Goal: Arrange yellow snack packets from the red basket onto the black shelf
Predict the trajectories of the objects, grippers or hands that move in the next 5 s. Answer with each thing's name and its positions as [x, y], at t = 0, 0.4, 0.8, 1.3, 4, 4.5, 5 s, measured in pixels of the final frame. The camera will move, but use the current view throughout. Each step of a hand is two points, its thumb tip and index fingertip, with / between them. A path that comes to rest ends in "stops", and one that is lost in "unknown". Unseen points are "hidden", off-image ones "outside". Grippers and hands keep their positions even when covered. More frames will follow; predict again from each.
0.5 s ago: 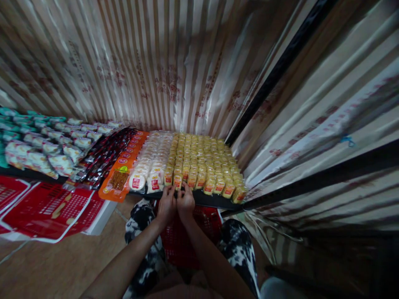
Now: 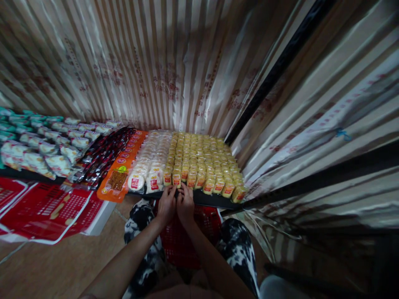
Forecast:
left hand: [173, 197]/[178, 185] [172, 196]/[177, 184] [172, 197]/[178, 184] [173, 198]/[178, 186] [190, 221]/[191, 222] [191, 220]/[186, 220] unknown

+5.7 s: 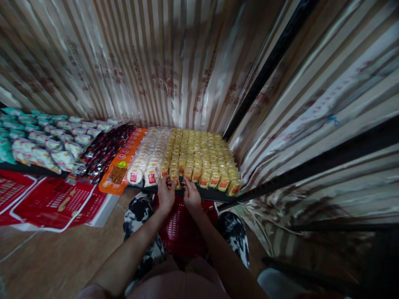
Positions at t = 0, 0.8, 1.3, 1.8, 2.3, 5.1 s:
yellow snack packet: [175, 182] [179, 175] stops
left hand: [174, 181]/[171, 176] [178, 177]/[174, 172] [182, 178]/[179, 172] [179, 178]/[179, 176] [181, 181]/[182, 176] unknown

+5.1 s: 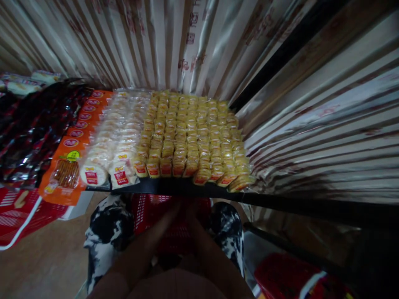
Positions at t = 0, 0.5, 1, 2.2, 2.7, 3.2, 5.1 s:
yellow snack packet: hidden hidden hidden [179, 194] [188, 179] [189, 177] [188, 175]

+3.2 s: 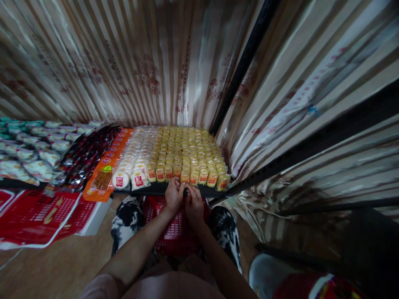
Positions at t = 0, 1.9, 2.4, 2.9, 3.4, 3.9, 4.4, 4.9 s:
yellow snack packet: hidden hidden hidden hidden [176, 207] [168, 206] [168, 191] [174, 177]
left hand: [183, 183]/[180, 181] [179, 214]/[183, 216] unknown

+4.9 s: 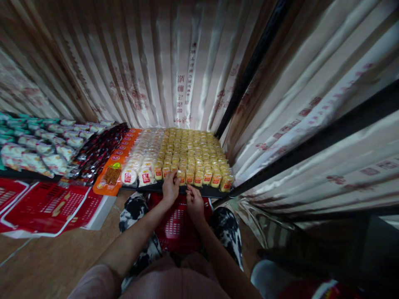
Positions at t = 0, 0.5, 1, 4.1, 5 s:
left hand: [179, 179]/[178, 172] [180, 179]/[176, 175] [180, 178]/[178, 175] [184, 214]/[185, 216] [175, 219]/[175, 215]
right hand: [188, 193]/[186, 185] [190, 190]/[188, 182] [190, 191]/[189, 180] [183, 213]/[182, 213] [184, 206]/[185, 213]

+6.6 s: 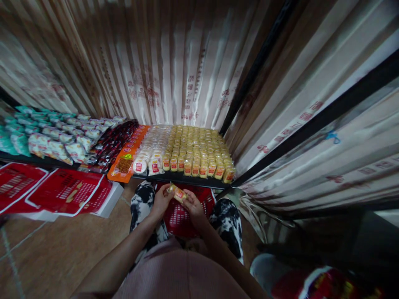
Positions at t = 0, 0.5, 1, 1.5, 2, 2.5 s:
yellow snack packet: [178, 194] [175, 176] [179, 168] [180, 167] stops
left hand: [174, 191]/[171, 185] [173, 176]/[174, 168] [179, 167]/[182, 161] [178, 171]/[174, 162] [179, 171]/[179, 169] [180, 171]/[180, 171]
right hand: [183, 198]/[184, 191] [184, 191]/[183, 184] [187, 185]/[187, 179] [188, 180]/[187, 174] stops

